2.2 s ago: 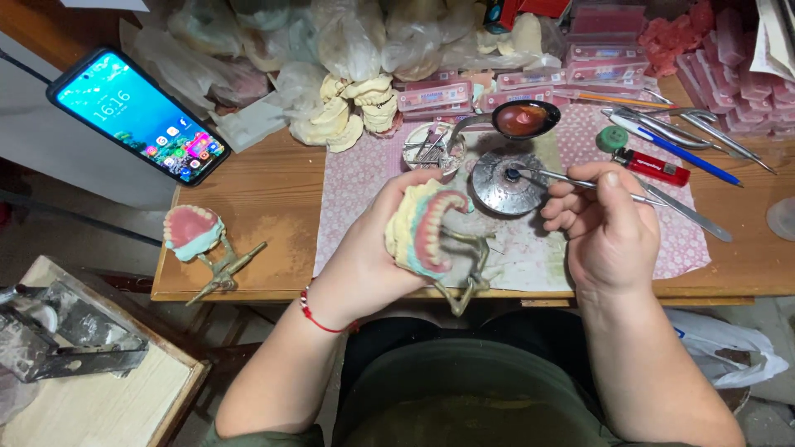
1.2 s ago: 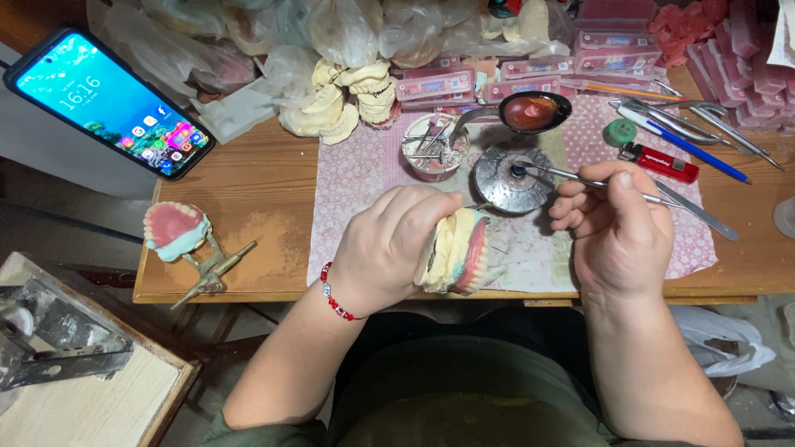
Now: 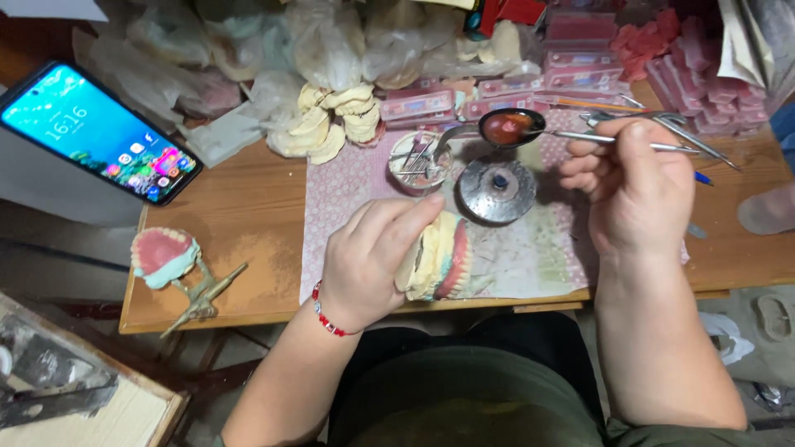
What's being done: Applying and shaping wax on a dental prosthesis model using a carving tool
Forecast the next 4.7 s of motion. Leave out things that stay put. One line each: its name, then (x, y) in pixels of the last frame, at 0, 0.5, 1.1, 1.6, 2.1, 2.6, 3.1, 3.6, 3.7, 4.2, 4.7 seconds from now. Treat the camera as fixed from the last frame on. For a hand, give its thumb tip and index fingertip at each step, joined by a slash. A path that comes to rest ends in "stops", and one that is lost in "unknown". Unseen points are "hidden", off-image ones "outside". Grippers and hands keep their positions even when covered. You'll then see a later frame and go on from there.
metal wax carving tool: (615, 140) (610, 149) (583, 233) (586, 243) (596, 255) (569, 265) (564, 252) (565, 247) (565, 248) (621, 185) (566, 277)
left hand: (425, 241)/(435, 202) (407, 224)/(430, 191) (408, 229)/(428, 190) (424, 233)/(430, 190) (411, 229)/(430, 191) (449, 270)/(428, 195) (447, 267)/(428, 196) (443, 268)/(427, 197) (446, 277)/(428, 197) (448, 267)/(422, 195) (451, 263)/(426, 194)
right hand: (633, 124)/(601, 130) (622, 131)/(597, 139) (592, 223)/(560, 227) (592, 237)/(560, 237) (601, 257)/(570, 246) (584, 268)/(552, 261) (589, 252)/(556, 245) (590, 244)/(553, 241) (592, 246)/(553, 241) (632, 173)/(605, 171) (573, 285)/(541, 274)

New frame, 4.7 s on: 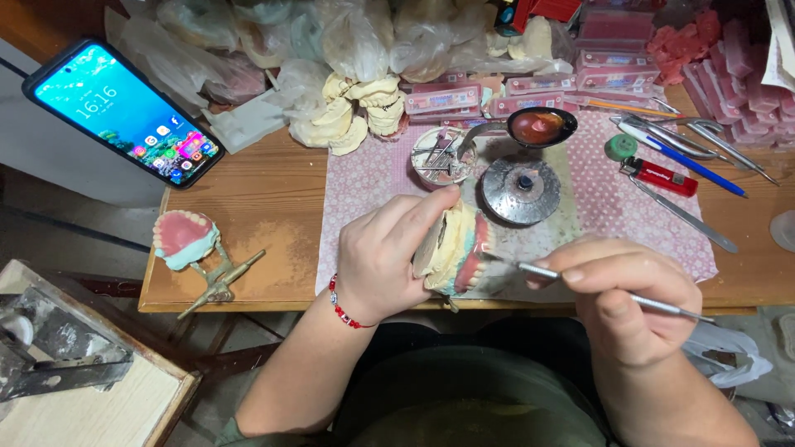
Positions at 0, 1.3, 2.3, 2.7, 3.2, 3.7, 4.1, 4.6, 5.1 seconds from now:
wax denture on yellow plaster cast with articulator: (457, 252) (453, 254) (452, 250) (454, 257) (448, 262) (450, 270) (452, 270) (459, 251) (446, 244)
metal wax carving tool: (596, 287) (590, 295) (672, 184) (644, 213) (644, 207) (651, 206) (639, 199) (620, 197) (622, 195)
left hand: (475, 265)/(453, 193) (468, 263)/(453, 197) (469, 258)/(456, 195) (472, 285)/(458, 201) (466, 294)/(455, 198) (448, 339)/(450, 207) (441, 287)/(441, 227) (403, 254)/(458, 210) (397, 268)/(444, 210)
right hand: (604, 296)/(569, 282) (598, 306)/(561, 289) (672, 180)/(666, 170) (659, 211)/(635, 200) (660, 205)/(634, 198) (662, 200)/(635, 192) (651, 189)/(623, 188) (636, 184)/(606, 185) (643, 182)/(609, 185)

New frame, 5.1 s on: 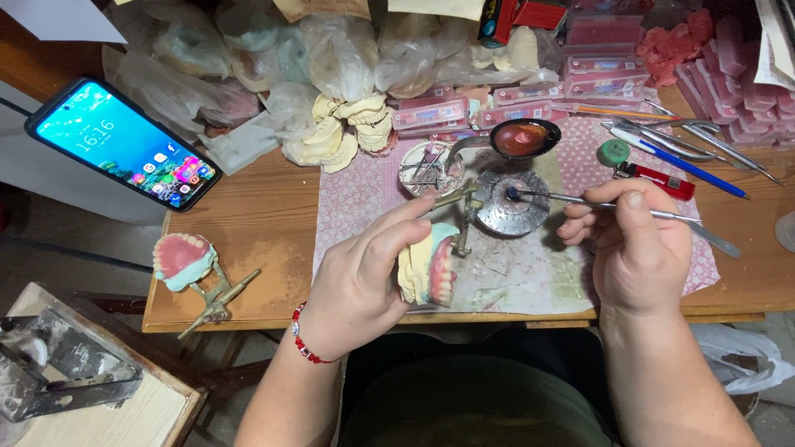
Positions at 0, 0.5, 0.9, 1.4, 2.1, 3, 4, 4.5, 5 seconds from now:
metal wax carving tool: (609, 206) (618, 163) (606, 181) (552, 241) (541, 263) (530, 257) (536, 242) (601, 193) (596, 197)
left hand: (384, 288)/(422, 231) (405, 280)/(416, 229) (409, 275)/(412, 228) (402, 279)/(420, 229) (415, 274)/(417, 227) (426, 281)/(417, 230) (434, 293)/(418, 231) (404, 283)/(414, 229) (407, 282)/(415, 226)
right hand: (628, 193)/(596, 196) (626, 147)/(606, 152) (629, 169)/(605, 169) (580, 231)/(553, 234) (555, 258)/(530, 256) (556, 249)/(528, 249) (558, 239)/(534, 235) (614, 176)/(588, 182) (606, 183)/(586, 184)

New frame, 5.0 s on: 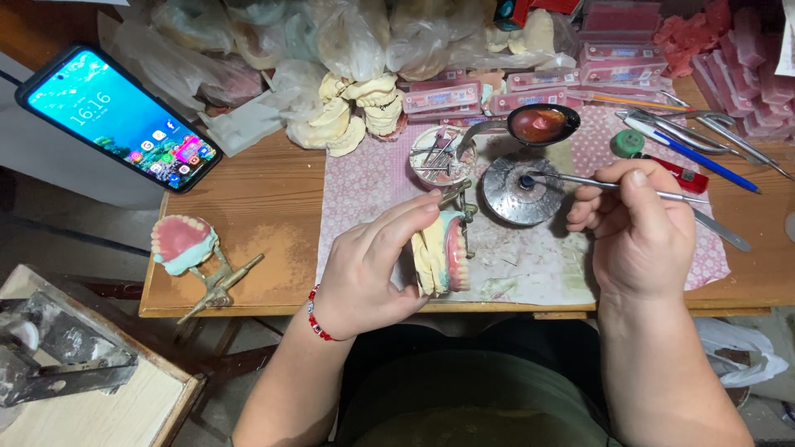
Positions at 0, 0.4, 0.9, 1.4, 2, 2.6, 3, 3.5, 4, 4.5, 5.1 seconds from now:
metal wax carving tool: (617, 187) (618, 188) (622, 190) (622, 191) (622, 190) (569, 251) (567, 261) (574, 262) (566, 246) (566, 229) (580, 230)
left hand: (419, 271)/(432, 213) (421, 273)/(433, 212) (416, 270)/(438, 211) (416, 271)/(438, 211) (417, 269)/(438, 210) (421, 269)/(436, 210) (429, 266)/(436, 210) (435, 264)/(437, 210) (426, 271)/(434, 208) (416, 275)/(433, 207) (456, 294)/(431, 216)
right hand: (629, 173)/(607, 175) (631, 174)/(607, 178) (629, 176)/(607, 177) (629, 178)/(607, 178) (634, 178)/(610, 180) (581, 251)/(547, 246) (578, 264)/(544, 258) (579, 265)/(547, 256) (579, 245)/(544, 238) (577, 227)/(544, 222) (595, 230)/(556, 222)

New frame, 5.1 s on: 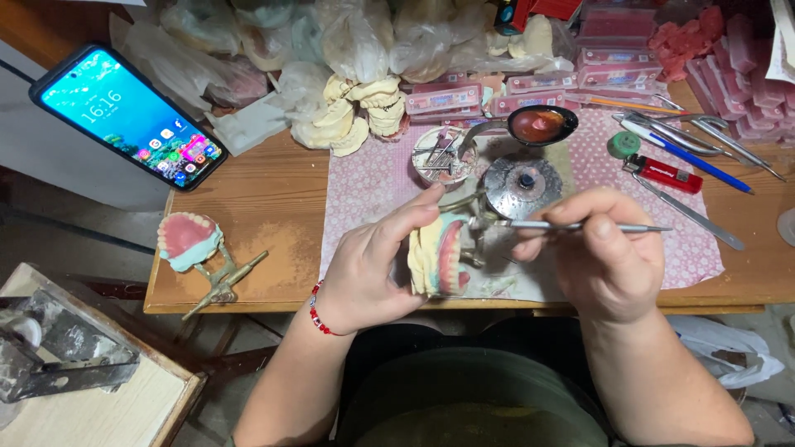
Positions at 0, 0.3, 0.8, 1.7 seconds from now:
metal wax carving tool: (578, 226) (561, 245) (563, 270) (557, 241)
right hand: (591, 226)/(554, 218) (574, 247)/(538, 240) (575, 278)/(541, 263) (573, 243)/(543, 235)

